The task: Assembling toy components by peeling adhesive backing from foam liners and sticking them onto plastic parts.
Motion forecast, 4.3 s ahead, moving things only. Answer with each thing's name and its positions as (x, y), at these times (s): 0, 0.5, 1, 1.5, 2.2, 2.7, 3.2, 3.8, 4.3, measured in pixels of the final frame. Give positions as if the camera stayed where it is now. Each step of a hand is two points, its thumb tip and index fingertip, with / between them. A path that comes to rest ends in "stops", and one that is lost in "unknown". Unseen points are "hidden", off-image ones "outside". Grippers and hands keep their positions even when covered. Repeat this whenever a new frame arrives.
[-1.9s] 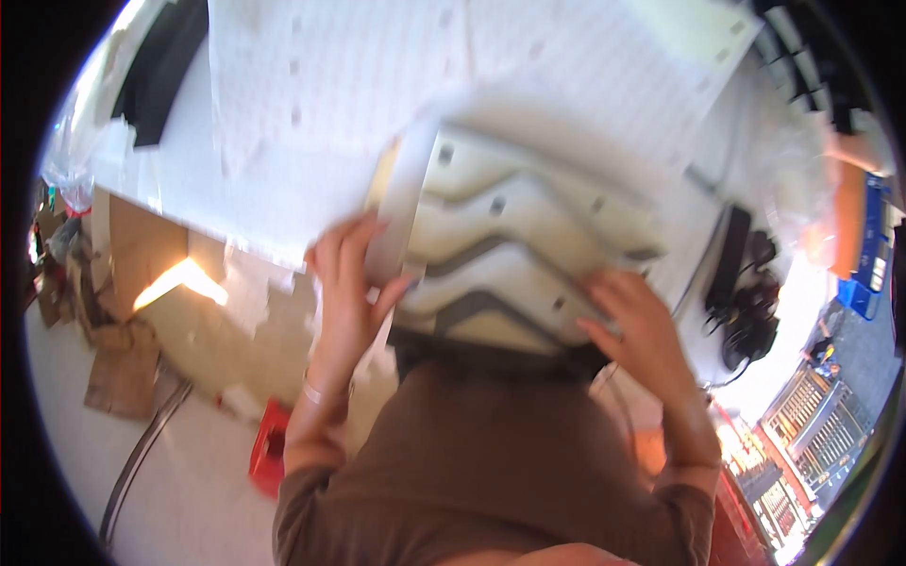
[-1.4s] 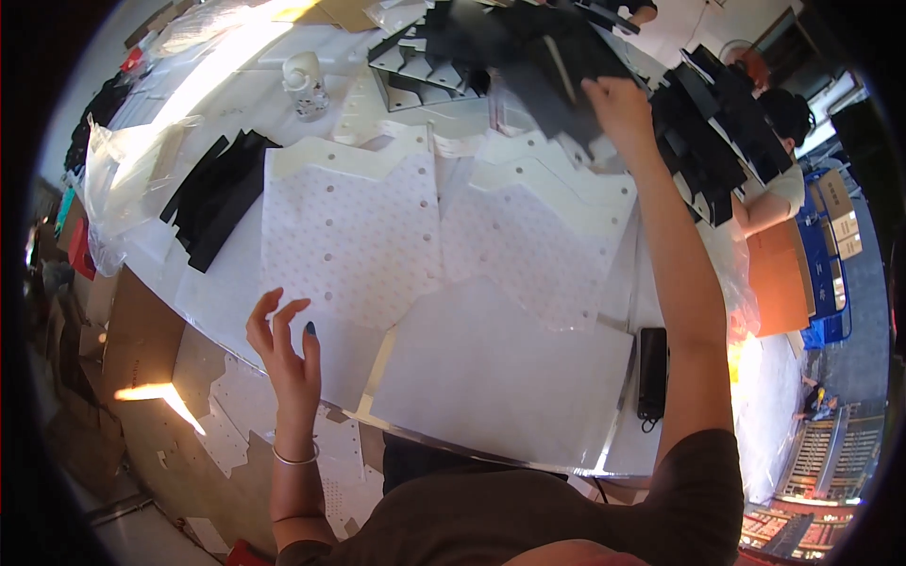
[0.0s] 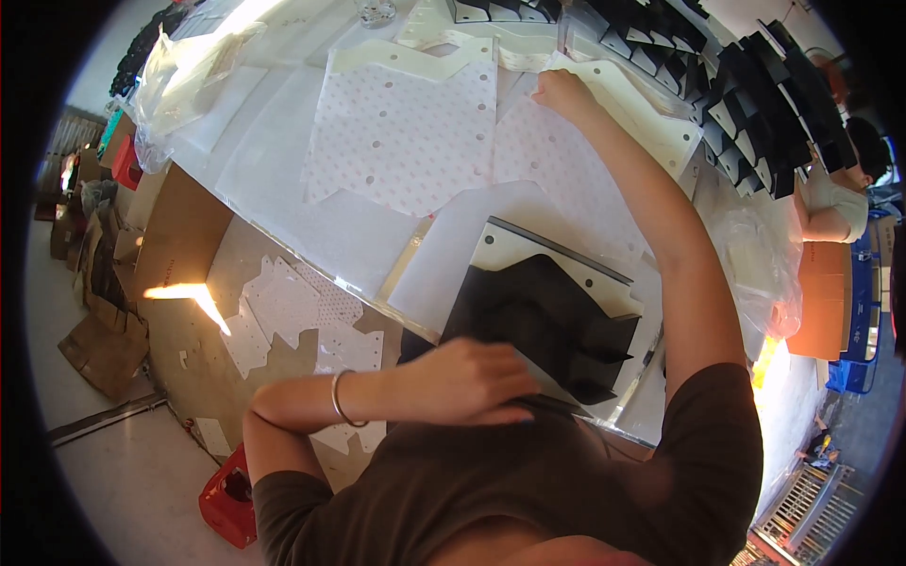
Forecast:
black ribbed plastic panel: (545, 314) (545, 314) (545, 314) (545, 314) (530, 362) (532, 372) stops
cream chevron-shaped foam liner: (630, 106) (632, 105) (672, 115) (831, 282) (520, 276) (520, 292) (515, 292) (509, 299) (508, 303)
left hand: (509, 382)/(520, 368) (521, 152)/(536, 125) (551, 145)/(565, 118) (634, 273)/(629, 232) (545, 327)/(546, 303) (564, 353)/(560, 338) (552, 354)/(546, 337) (554, 354)/(550, 339) (548, 354)/(543, 342)
right hand: (538, 98)/(544, 92) (530, 99)/(539, 93) (725, 117)/(718, 117) (849, 327)/(842, 287) (601, 375)/(605, 365) stops

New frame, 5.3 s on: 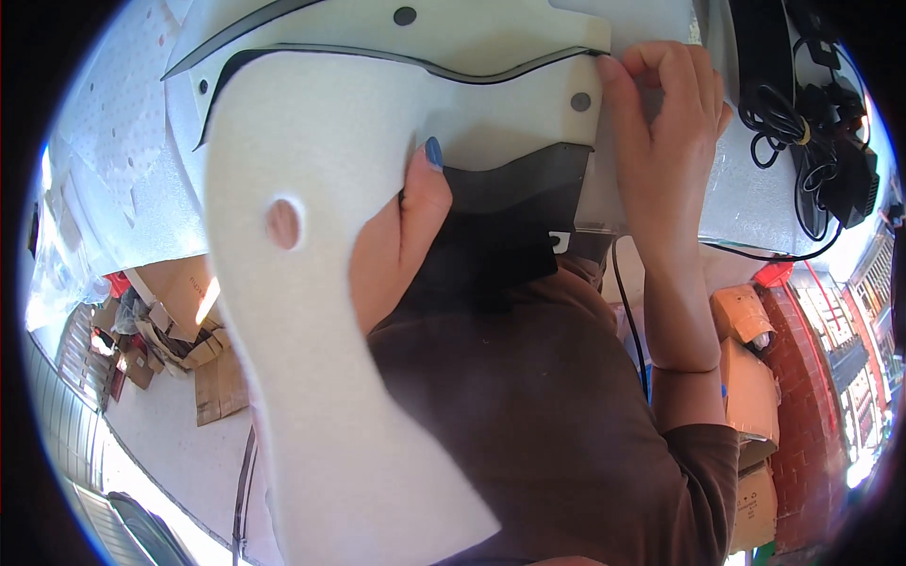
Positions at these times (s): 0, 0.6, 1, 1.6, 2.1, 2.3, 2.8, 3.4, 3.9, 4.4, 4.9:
black ribbed plastic panel: (453, 177) (360, 193) (318, 183) (319, 170) (322, 153) (318, 155) (294, 145) (328, 141) (353, 139) (298, 125) (262, 133)
cream chevron-shaped foam liner: (319, 156) (305, 118) (329, 74) (351, 76) (357, 82) (354, 85) (335, 86) (355, 90) (370, 92) (356, 82) (331, 85)
left hand: (408, 166)/(398, 134) (306, 264)/(233, 190) (178, 209)/(166, 200) (215, 169)/(206, 162) (238, 169)/(229, 166) (237, 173)/(223, 172) (246, 219)/(226, 174) (273, 217)/(266, 160) (271, 209)/(244, 197) (271, 201)/(232, 197) (268, 194)/(227, 191)
right hand: (610, 70)/(624, 67) (545, 154)/(487, 138) (325, 143)/(258, 132) (326, 116)/(268, 107) (341, 112)/(276, 105) (340, 112)/(275, 106) (376, 256)/(371, 133) (319, 200)/(334, 96) (424, 206)/(447, 146) (286, 221)/(259, 174) (251, 244)/(219, 204)

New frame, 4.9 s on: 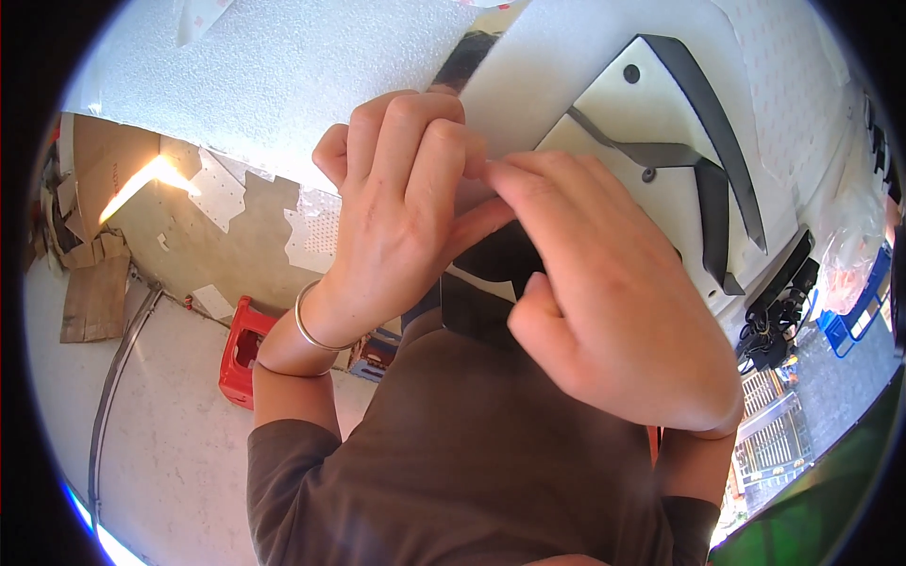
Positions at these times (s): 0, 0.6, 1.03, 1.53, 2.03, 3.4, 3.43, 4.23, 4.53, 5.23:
black ribbed plastic panel: (623, 184) (616, 223) (609, 188) (621, 200) (666, 262) stops
cream chevron-shaped foam liner: (648, 184) (640, 175) (625, 126) (611, 232) (630, 213) (630, 213) (630, 213) hidden hidden hidden
white printed backing sheet: outside outside outside outside hidden hidden hidden hidden hidden (536, 215)
left hand: (504, 199)/(475, 156) (508, 214)/(557, 132) (298, 175)/(310, 142) unknown
right hand: (559, 285)/(503, 184) (732, 273)/(741, 236) (735, 170)/(744, 149) (674, 338)/(659, 314) unknown

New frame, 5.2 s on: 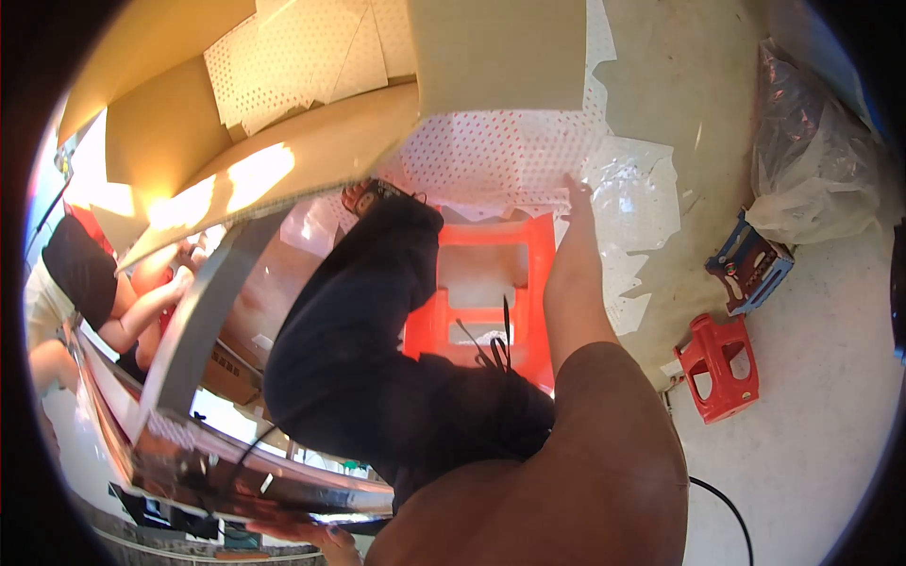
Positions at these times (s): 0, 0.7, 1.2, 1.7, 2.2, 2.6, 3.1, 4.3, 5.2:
cream wavy foam liner: hidden hidden hidden hidden hidden hidden hidden (546, 386) (756, 281)
white printed backing sheet: (488, 158) (488, 158) (488, 158) (488, 158) (474, 167) (492, 179) (487, 156) (470, 434) (483, 230)
left hand: (331, 532)/(247, 522) (334, 532)/(251, 503) (334, 534)/(260, 494) (316, 527)/(258, 489) (301, 521)/(260, 490) (279, 526)/(247, 494) (340, 526)/(288, 484) (420, 413)/(404, 399) (382, 274)/(376, 253)
right hand: (561, 174)/(585, 183) (555, 186)/(578, 197) (456, 109)/(465, 98) (505, 130)/(491, 133) (485, 157)/(480, 156) (487, 138)/(484, 137) (512, 172)/(513, 172) (563, 338)/(565, 328) (827, 333)/(821, 319)

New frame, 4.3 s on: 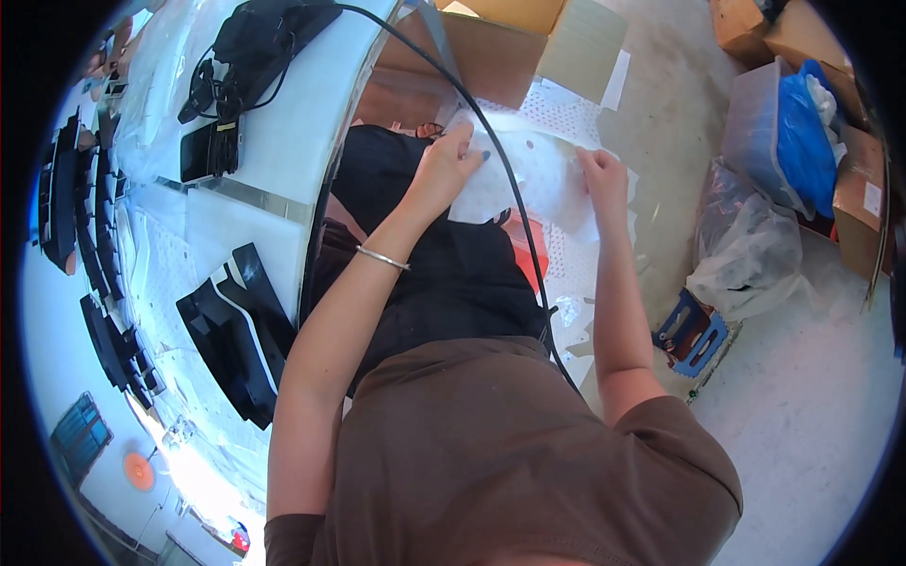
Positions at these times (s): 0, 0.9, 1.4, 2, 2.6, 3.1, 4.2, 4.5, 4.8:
black ribbed plastic panel: (238, 333) (238, 333) (238, 333) (238, 333) (238, 333) (278, 315) (263, 366) (263, 366) (255, 362)
cream chevron-shaped foam liner: hidden hidden hidden (273, 315) (273, 315) (291, 302) (273, 356) stops
cream wavy foam liner: (573, 177) (680, 156) (788, 163) hidden (218, 447) (240, 457) (229, 405) (237, 397) (245, 385)
white printed backing sheet: (524, 173) (539, 128) (512, 139) hidden hidden hidden hidden hidden hidden
left hand: (485, 157)/(481, 141) (448, 146)/(451, 136) (452, 138)/(450, 129) (285, 402)/(247, 369) (218, 450)/(194, 433) (251, 458)/(218, 449) (219, 403)/(204, 380) (235, 386)/(219, 374) (252, 396)/(220, 369)
right hand: (585, 156)/(580, 170) (732, 177)/(724, 171) (865, 223)/(860, 194) unknown

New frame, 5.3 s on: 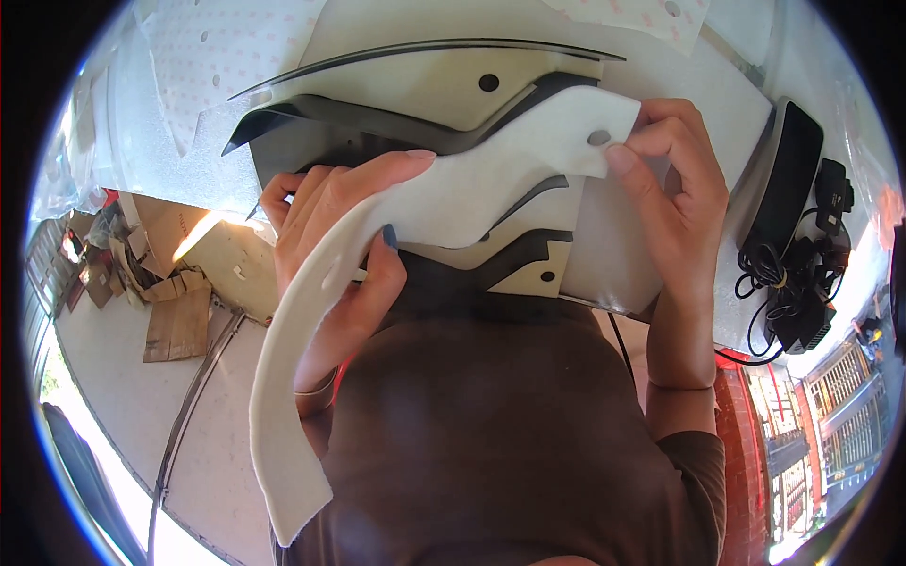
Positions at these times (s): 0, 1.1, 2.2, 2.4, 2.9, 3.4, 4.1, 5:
cream chevron-shaped foam liner: (488, 249) (490, 245) (509, 243) (513, 240) (516, 238) (518, 237) stops
cream wavy foam liner: (382, 212) (408, 238) (407, 239) (412, 251) (418, 240) stops
left hand: (375, 242)/(412, 170) (392, 228)/(439, 186) (423, 218)/(452, 177) (421, 229)/(451, 188) (408, 214)/(449, 174) (412, 214)/(447, 177) (423, 208)/(448, 179) (418, 203)/(443, 178)
right hand: (609, 153)/(623, 155) (611, 142)/(632, 140) (607, 147)/(625, 144) (611, 150)/(627, 147) (607, 146)/(624, 143) (604, 145)/(621, 139) stops

